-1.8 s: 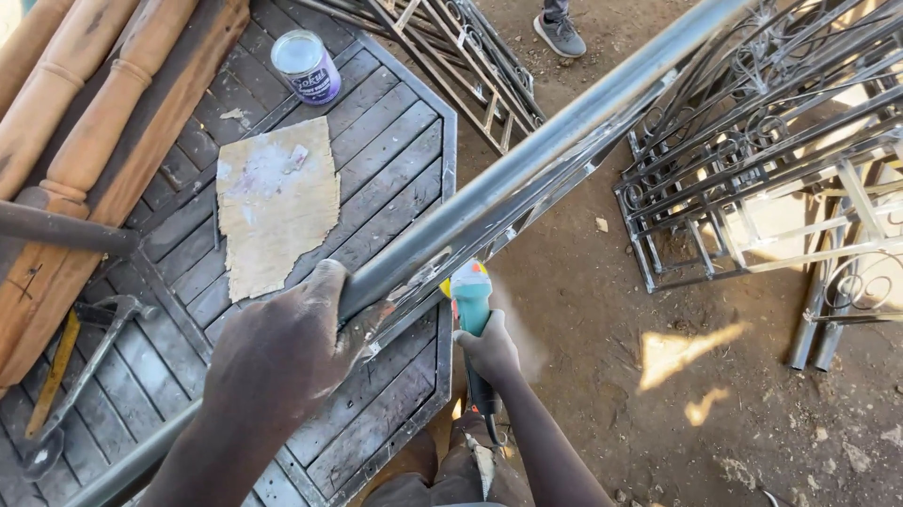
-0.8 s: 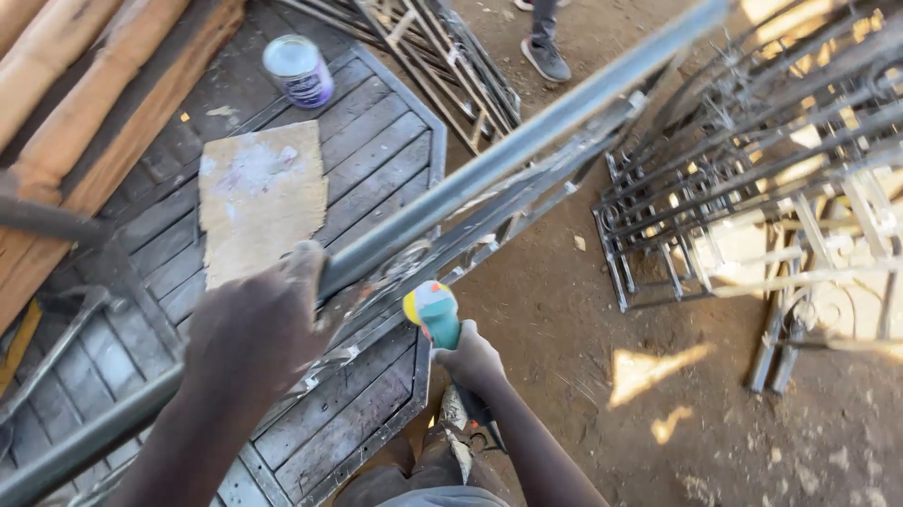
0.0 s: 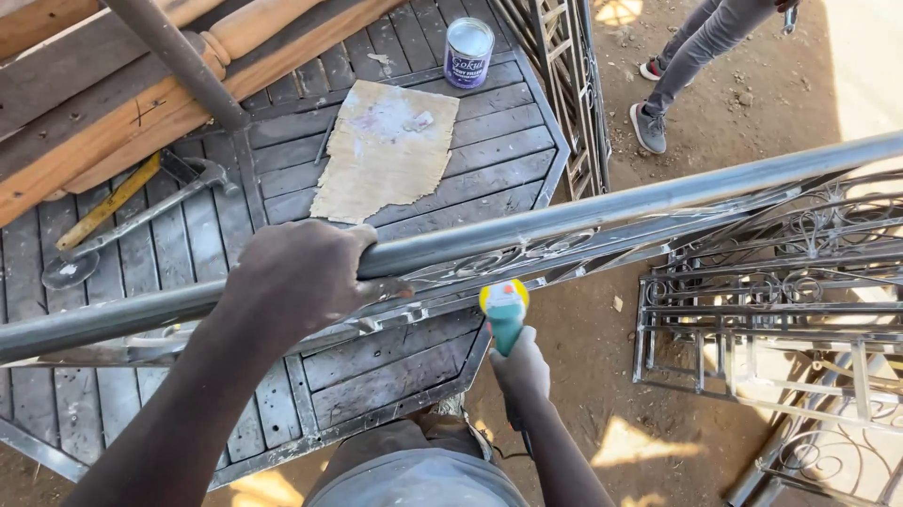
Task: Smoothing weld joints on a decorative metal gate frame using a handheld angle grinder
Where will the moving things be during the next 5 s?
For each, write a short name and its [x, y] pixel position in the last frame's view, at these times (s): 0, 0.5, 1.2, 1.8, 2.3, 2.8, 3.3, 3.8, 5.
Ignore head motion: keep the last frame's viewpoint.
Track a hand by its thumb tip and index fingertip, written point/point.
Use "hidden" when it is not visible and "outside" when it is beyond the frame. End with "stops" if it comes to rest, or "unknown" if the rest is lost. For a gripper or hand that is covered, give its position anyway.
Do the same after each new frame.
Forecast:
teal angle grinder with yellow disc: [508, 332] [455, 344] [483, 352] [669, 322] [687, 287] [689, 323] [702, 331] [636, 305] [678, 300]
decorative metal gate frame with thick round rail: [451, 270] [409, 260] [420, 255] [590, 220] [624, 216] [622, 219] [603, 229] [574, 241] [557, 231]
left hand: [391, 295]/[360, 270] [371, 262]/[353, 239] [423, 253]/[378, 233] [679, 202]/[639, 170] [645, 218]/[642, 190] [646, 225]/[631, 194] [624, 228]/[602, 210] [615, 243]/[583, 213] [613, 225]/[581, 197]
right hand: [491, 350]/[514, 347] [448, 369]/[468, 347] [470, 369]/[492, 349] [654, 336]/[666, 327] [674, 275]/[679, 280] [679, 319]/[690, 324] [691, 341]/[706, 329] [632, 320]/[644, 303] [664, 302]/[672, 299]

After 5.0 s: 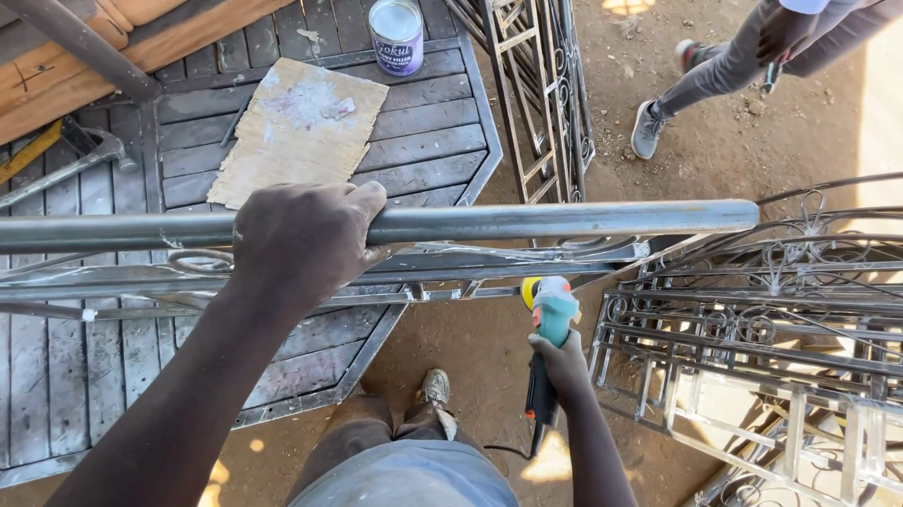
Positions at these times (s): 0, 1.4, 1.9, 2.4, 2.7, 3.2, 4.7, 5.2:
teal angle grinder with yellow disc: [550, 335] [445, 381] [475, 394] [325, 389] [509, 383] [547, 381] [122, 417] outside
decorative metal gate frame with thick round rail: [317, 261] [229, 271] [118, 263] [98, 270] [138, 276] [171, 280] outside outside
left hand: [403, 257]/[356, 222] [286, 266]/[236, 228] [156, 272]/[110, 238] [153, 274]/[107, 235] [169, 280]/[100, 258] [162, 277]/[119, 247] outside outside
right hand: [530, 337]/[549, 333] [428, 401]/[443, 372] [440, 403]/[470, 389] [290, 405]/[343, 365] [473, 383]/[506, 370] [513, 383]/[546, 370] [75, 419]/[151, 401] outside

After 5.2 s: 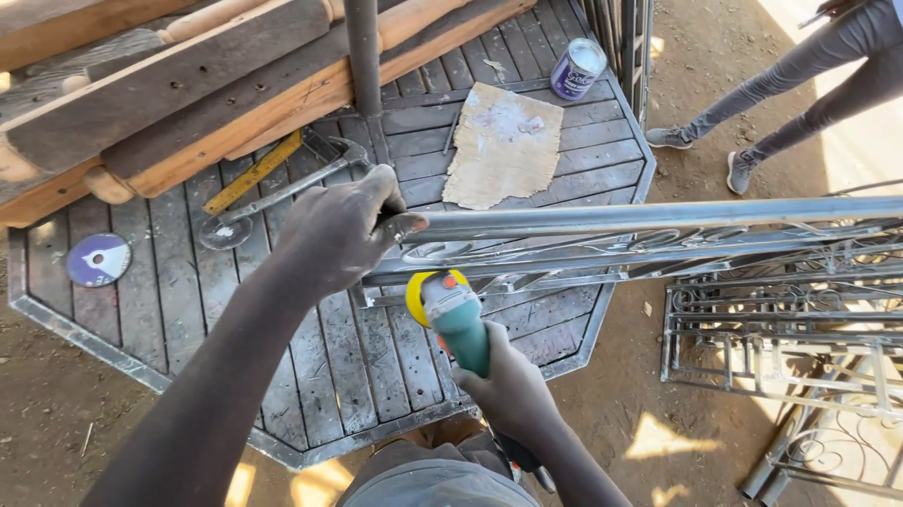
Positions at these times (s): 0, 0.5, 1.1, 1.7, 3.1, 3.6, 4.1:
teal angle grinder with yellow disc: [473, 352] [438, 382] [525, 427] [504, 413] [490, 417] [493, 424] [439, 440]
decorative metal gate frame with thick round rail: [649, 244] [639, 243] [650, 258] [646, 304] [670, 317] [659, 317] [622, 331]
left hand: [425, 226]/[394, 215] [422, 238]/[396, 207] [465, 340]/[414, 320] [471, 420]/[424, 405] [483, 423]/[428, 416] [481, 409]/[422, 407] [479, 403]/[422, 390]
right hand: [456, 374]/[478, 337] [430, 413]/[441, 377] [515, 452]/[523, 423] [494, 426]/[504, 405] [473, 426]/[489, 413] [481, 442]/[499, 430] [436, 465]/[450, 437]

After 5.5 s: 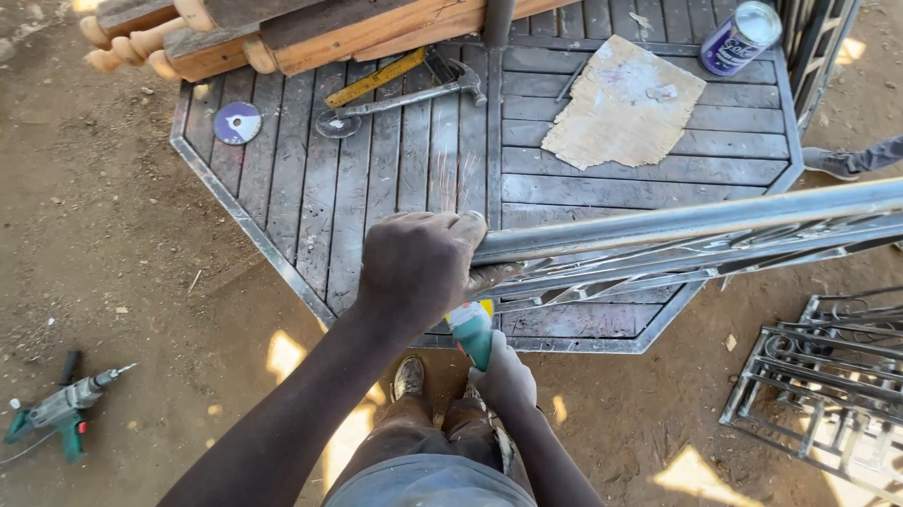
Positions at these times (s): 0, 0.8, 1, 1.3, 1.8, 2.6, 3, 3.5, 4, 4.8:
teal angle grinder with yellow disc: [480, 349] [508, 381] [551, 392] [617, 414] [869, 404] [648, 398] [648, 417] [832, 381] outside outside
decorative metal gate frame with thick round rail: [713, 242] [749, 259] [763, 267] [781, 270] [785, 307] [773, 289] [761, 297] [705, 290] [730, 278] outside
left hand: [505, 273]/[463, 246] [507, 259]/[479, 256] [500, 250]/[477, 249] [487, 241]/[471, 252] [482, 363]/[473, 283] [469, 331]/[465, 318] [433, 338]/[455, 316] [406, 313]/[429, 270] [555, 306]/[531, 283] [892, 339]/[872, 306]
right hand: [475, 371]/[491, 346] [498, 408]/[521, 389] [543, 418]/[558, 387] [595, 434]/[620, 402] [801, 411]/[867, 406] [591, 427]/[649, 410] [608, 463]/[670, 420] [766, 420]/[838, 387] outside outside

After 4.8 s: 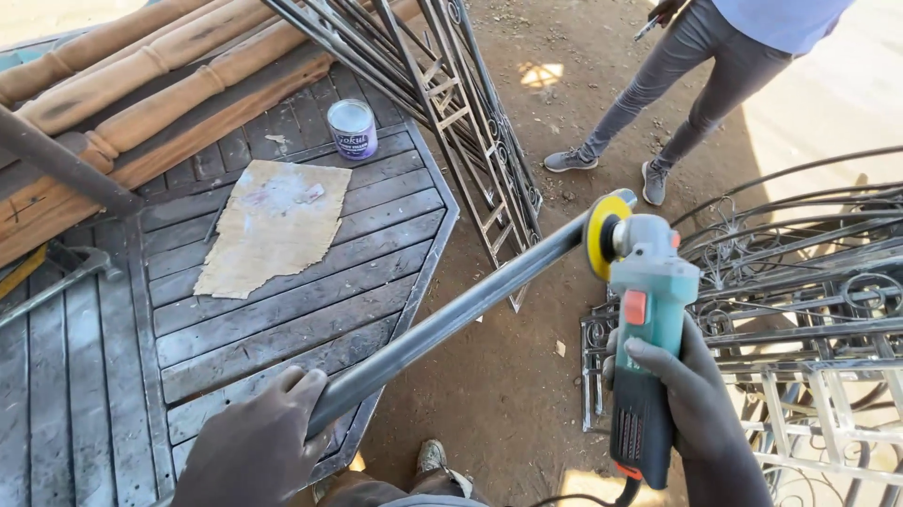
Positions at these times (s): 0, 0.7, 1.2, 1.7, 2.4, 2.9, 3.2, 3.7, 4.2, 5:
teal angle grinder with yellow disc: [646, 335] [606, 357] [605, 377] [616, 394] [519, 402] [510, 411] [502, 427] [498, 431] [499, 442] [514, 435]
decorative metal gate frame with thick round rail: [360, 387] [350, 381] [320, 398] [206, 359] [220, 380] [226, 371] [233, 382] [197, 396] stops
left hand: [335, 437]/[320, 407] [321, 431]/[314, 377] [311, 434]/[327, 393] [245, 405]/[255, 369] [286, 477]/[296, 441] [289, 475]/[297, 447] [306, 486]/[307, 459] [276, 494]/[272, 466] [371, 450]/[364, 432] [371, 450]/[363, 432]
right hand: [632, 342]/[629, 316] [612, 356]/[585, 342] [588, 402]/[588, 368] [589, 417]/[613, 394] [498, 419]/[513, 404] [495, 416]/[505, 402] [488, 442]/[505, 413] [486, 452]/[501, 424] [490, 468]/[504, 442] [500, 450]/[511, 441]

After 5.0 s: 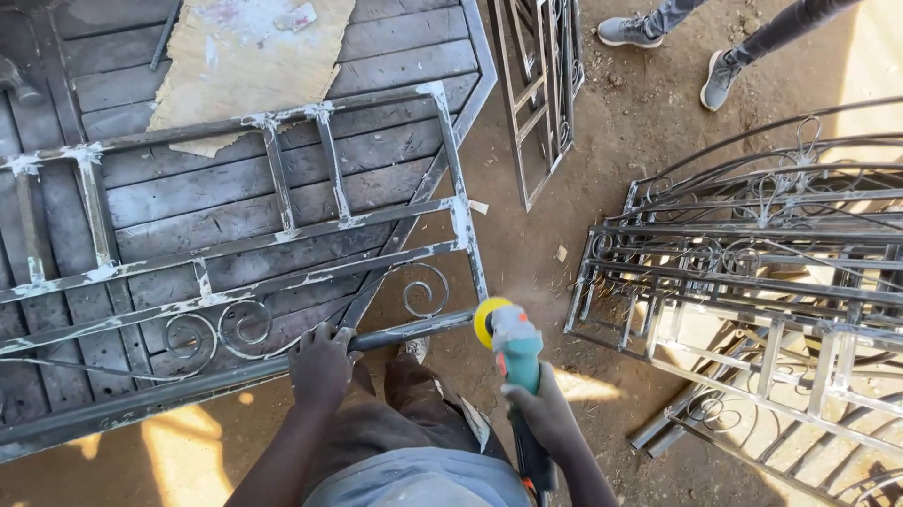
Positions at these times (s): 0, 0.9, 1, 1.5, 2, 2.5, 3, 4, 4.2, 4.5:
teal angle grinder with yellow disc: [522, 373] [509, 378] [507, 381] [508, 366] [496, 235] [499, 207] [503, 216] [504, 240] stops
right hand: [505, 389]/[517, 376] [494, 398]/[513, 380] [494, 400]/[512, 377] [493, 385]/[508, 366] [487, 265]/[506, 231] [502, 239]/[509, 204] [509, 248]/[515, 219] [518, 266]/[517, 235] [518, 268]/[519, 236] [529, 271]/[528, 241]

